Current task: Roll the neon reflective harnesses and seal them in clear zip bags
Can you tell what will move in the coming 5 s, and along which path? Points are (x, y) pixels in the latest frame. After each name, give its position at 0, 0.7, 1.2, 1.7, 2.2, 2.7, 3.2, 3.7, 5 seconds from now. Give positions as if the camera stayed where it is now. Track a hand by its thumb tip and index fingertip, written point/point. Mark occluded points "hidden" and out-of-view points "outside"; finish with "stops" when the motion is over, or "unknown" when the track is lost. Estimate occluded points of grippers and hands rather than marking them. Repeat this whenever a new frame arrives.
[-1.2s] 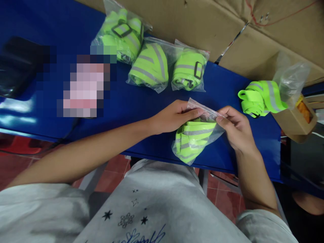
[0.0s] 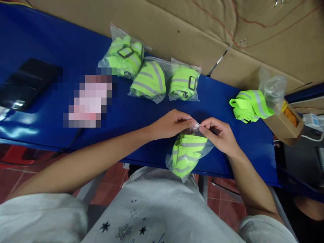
neon harness in clear zip bag: (188, 151) (191, 151) (202, 99) (158, 51) stops
neon reflective harness with black buckles: (250, 106) (250, 106) (250, 106) (250, 106) (253, 104) (209, 132) (200, 124) (191, 125) (183, 137)
left hand: (198, 123)/(196, 129) (200, 121)/(197, 127) (197, 109)/(189, 88) unknown
right hand: (199, 127)/(200, 130) (203, 124)/(212, 135) (247, 102)/(227, 108) (240, 105)/(240, 101) (236, 109)/(248, 99) (220, 116)/(208, 119) (219, 119)/(213, 110) (199, 139)/(193, 130) (204, 133)/(202, 135)

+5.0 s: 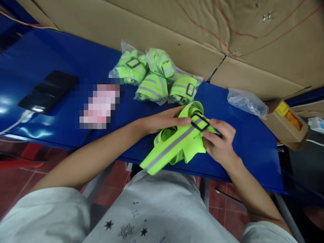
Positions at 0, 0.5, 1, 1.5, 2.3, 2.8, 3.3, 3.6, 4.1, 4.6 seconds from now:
neon reflective harness with black buckles: (182, 138) (185, 124) (186, 133) (187, 134) (184, 141) (178, 143) (176, 144) (174, 146) (171, 148) (170, 147)
left hand: (193, 124)/(200, 111) (193, 128)/(190, 90) (192, 140)/(200, 107) (186, 101)/(191, 95) (194, 132)/(200, 116) (187, 109)/(190, 103) (184, 117)/(190, 111) (180, 116)/(190, 114) (184, 124)/(192, 114) (183, 122)/(188, 118)
right hand: (203, 135)/(200, 136) (214, 125)/(211, 114) (207, 132)/(211, 125) unknown

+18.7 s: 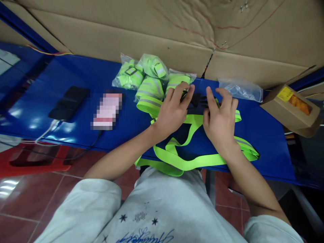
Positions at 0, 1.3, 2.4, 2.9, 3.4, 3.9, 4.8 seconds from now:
neon reflective harness with black buckles: (187, 134) (184, 131) (179, 131) (180, 131) (170, 140) (182, 118) (179, 127)
left hand: (183, 103)/(194, 87) (198, 105)/(193, 98) (197, 114)/(191, 108) (198, 123)/(200, 111) (195, 125)/(196, 116) (196, 129)/(198, 119) (187, 125)/(189, 117)
right hand: (210, 109)/(206, 87) (217, 100)/(199, 86) (204, 101)/(191, 106) (195, 110)/(190, 102) (174, 113)/(178, 103) (183, 87)/(193, 91) (176, 115)/(178, 104)

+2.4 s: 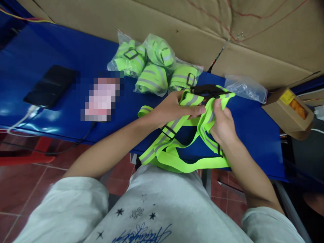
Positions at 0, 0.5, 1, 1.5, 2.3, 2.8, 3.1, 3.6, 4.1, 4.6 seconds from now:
neon reflective harness with black buckles: (186, 128) (187, 128) (178, 138) (193, 115) (187, 125) (198, 115) (188, 115) (197, 115) (199, 111) (193, 122)
left hand: (211, 112)/(201, 105) (210, 122)/(210, 109) (206, 124)/(205, 114) (208, 128)/(208, 117) (199, 123)/(199, 114) (210, 136)/(205, 140) (209, 124)/(206, 129) (208, 143)/(225, 131) (203, 143)/(214, 132) (199, 138)/(203, 139)
right hand: (218, 98)/(199, 102) (208, 108)/(199, 98) (188, 109)/(190, 98) (202, 79)/(208, 86) (186, 111)/(187, 99) (211, 82)/(202, 106) (197, 95)/(189, 90) (199, 92)/(206, 96) (212, 67)/(203, 81) (193, 91)/(195, 97)

